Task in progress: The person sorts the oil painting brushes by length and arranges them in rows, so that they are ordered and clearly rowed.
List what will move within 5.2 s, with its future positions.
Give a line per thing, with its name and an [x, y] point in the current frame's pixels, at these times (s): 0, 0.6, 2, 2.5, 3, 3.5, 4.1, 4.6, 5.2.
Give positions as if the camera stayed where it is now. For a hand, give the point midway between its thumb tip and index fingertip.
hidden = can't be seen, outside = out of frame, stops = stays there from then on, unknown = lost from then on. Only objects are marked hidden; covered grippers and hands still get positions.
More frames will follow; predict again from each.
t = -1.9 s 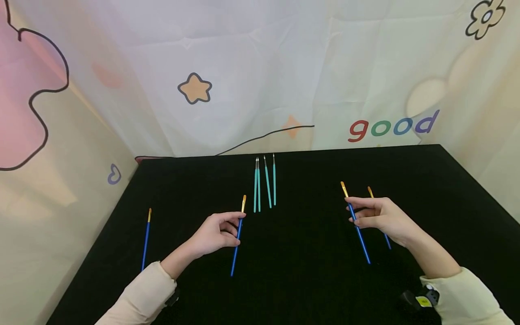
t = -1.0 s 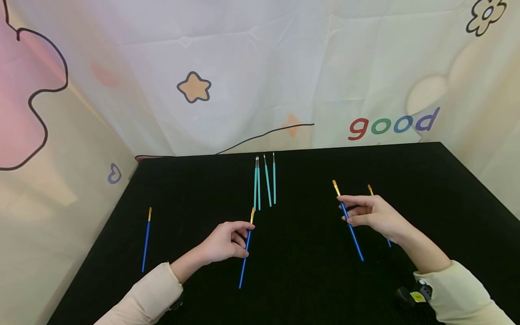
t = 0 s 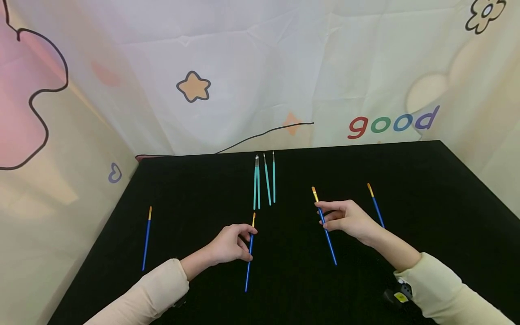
blue paintbrush with gold ferrule: [325, 226] [312, 224] [282, 241] [274, 238] [269, 240] [265, 242] stops
left hand: [258, 239] [259, 240] [259, 239] [259, 239] [259, 239] [259, 238] [259, 238] [255, 231] [248, 227]
right hand: [319, 210] [307, 210] [280, 223] [273, 222] [269, 224] [263, 226] [267, 226] [280, 219] [295, 216]

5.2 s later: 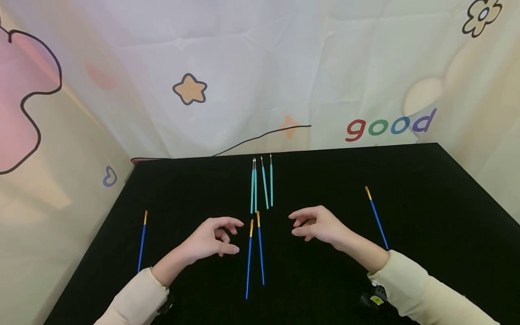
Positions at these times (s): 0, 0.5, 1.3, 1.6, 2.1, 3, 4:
left hand: [245, 231] [232, 233] [208, 234] [205, 232] [196, 229] [184, 230] [166, 228]
right hand: [293, 220] [310, 213] [338, 205] [344, 204] [354, 201] [365, 202] [368, 209]

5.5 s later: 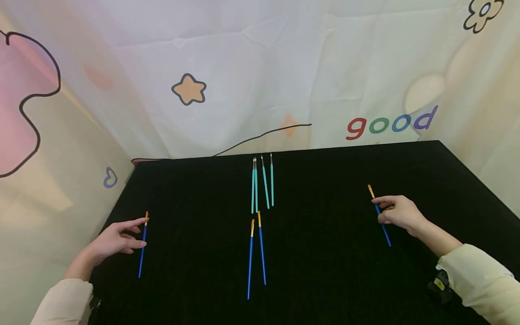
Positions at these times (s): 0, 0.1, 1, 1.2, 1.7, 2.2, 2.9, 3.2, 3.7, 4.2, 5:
blue paintbrush with gold ferrule: [143, 244] [143, 244] [143, 244] [143, 244] [139, 246] [137, 246] [136, 244] [139, 241] [145, 237] [154, 237] [170, 233]
left hand: [157, 225] [157, 225] [159, 228] [158, 229] [154, 230] [153, 230] [154, 230] [157, 226] [161, 221] [168, 220] [184, 216]

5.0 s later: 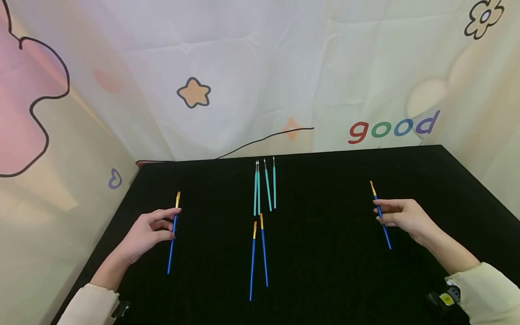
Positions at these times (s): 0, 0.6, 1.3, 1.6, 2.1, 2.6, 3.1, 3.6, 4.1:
blue paintbrush with gold ferrule: [174, 233] [188, 233] [202, 232] [211, 233] [220, 230] [234, 233] [244, 238] [257, 244] [264, 245]
left hand: [188, 216] [201, 217] [213, 216] [221, 217] [229, 216] [242, 219] [251, 224] [263, 229] [269, 230]

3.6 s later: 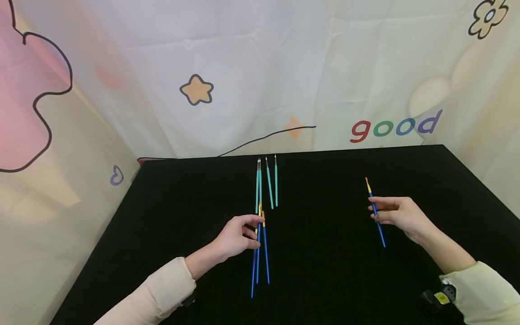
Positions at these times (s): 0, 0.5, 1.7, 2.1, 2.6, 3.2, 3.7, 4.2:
blue paintbrush with gold ferrule: [259, 242] [266, 243] [273, 247] stops
blue paintbrush with gold ferrule: [375, 212] [375, 212] [353, 217] [331, 225] [310, 240] [292, 244] [288, 244] [284, 244]
left hand: [265, 227] [271, 228] [278, 232] stops
right hand: [367, 201] [367, 202] [347, 206] [327, 216] [306, 229] [290, 233] [285, 235] [284, 234]

